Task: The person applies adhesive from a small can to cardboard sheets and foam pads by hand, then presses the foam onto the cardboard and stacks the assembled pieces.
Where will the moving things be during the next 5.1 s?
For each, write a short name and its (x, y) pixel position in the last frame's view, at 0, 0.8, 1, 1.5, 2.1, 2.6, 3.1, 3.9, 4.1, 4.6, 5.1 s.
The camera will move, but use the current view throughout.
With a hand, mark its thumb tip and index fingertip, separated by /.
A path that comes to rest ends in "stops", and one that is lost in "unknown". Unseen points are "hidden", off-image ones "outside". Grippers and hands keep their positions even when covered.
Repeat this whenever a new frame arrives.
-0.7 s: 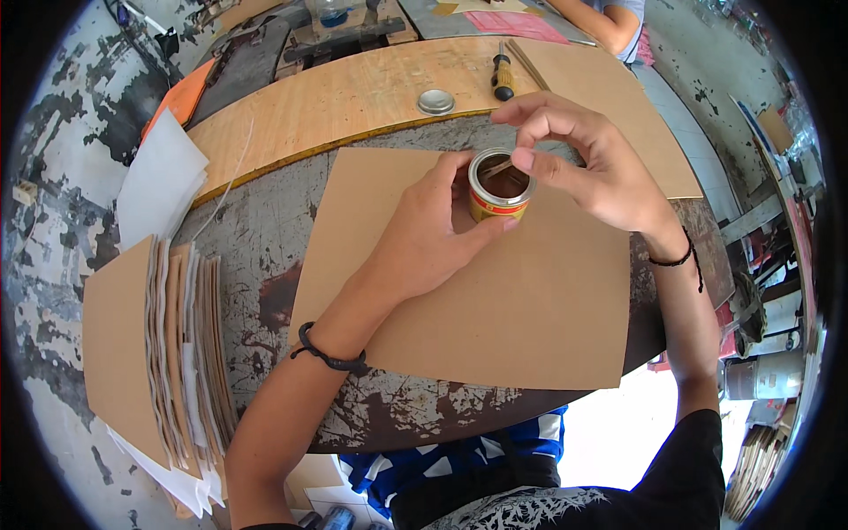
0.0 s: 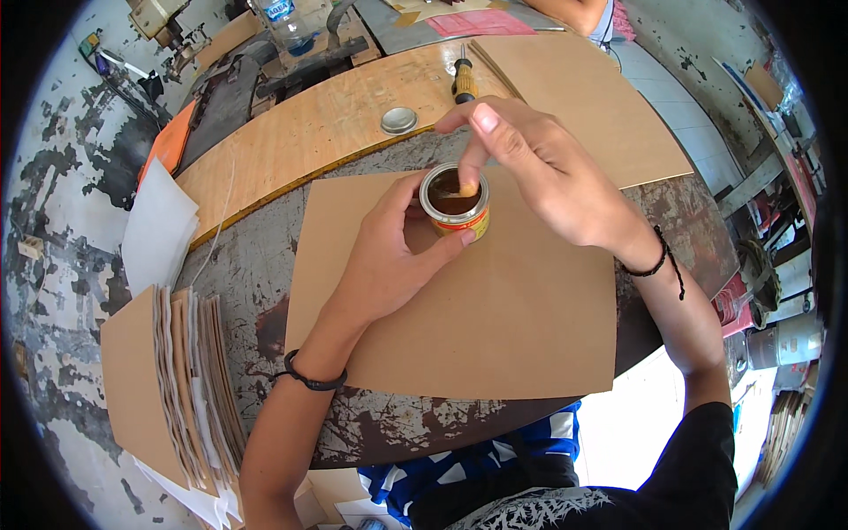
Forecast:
small open adhesive can with yellow and red label: (456, 203) (461, 199) (466, 203) (462, 202) (456, 207) (454, 204) (454, 200) (441, 202) (438, 207) (452, 206) (455, 207)
left hand: (467, 237)/(448, 175) (472, 233)/(451, 176) (474, 237)/(449, 173) (473, 242)/(445, 173) (482, 238)/(440, 179) (482, 232)/(440, 178) (481, 230)/(437, 176) (467, 231)/(431, 174) (471, 232)/(428, 179) (475, 228)/(442, 179) (478, 231)/(445, 177)
right hand: (476, 114)/(484, 170) (492, 109)/(503, 164) (498, 111)/(502, 159) (519, 94)/(527, 171) (638, 17)/(587, 128) (731, 69)/(615, 50) (605, 28)/(538, 53) (497, 112)/(470, 147) (457, 180)/(455, 196) (447, 186)/(437, 202) (452, 196)/(442, 214)

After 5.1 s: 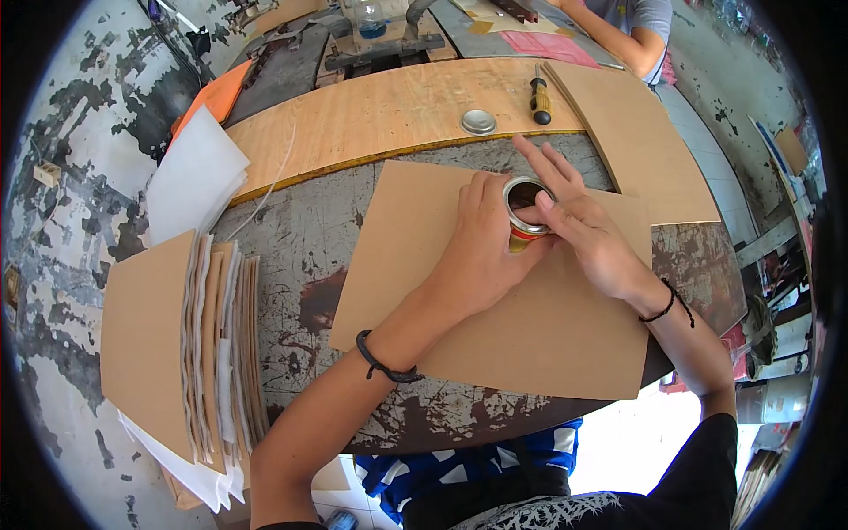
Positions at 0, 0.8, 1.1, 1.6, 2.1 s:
right hand: (540, 201)/(514, 216) (549, 169)/(521, 195) (600, 127)/(546, 167) (602, 137)/(566, 167) (587, 149)/(558, 181)

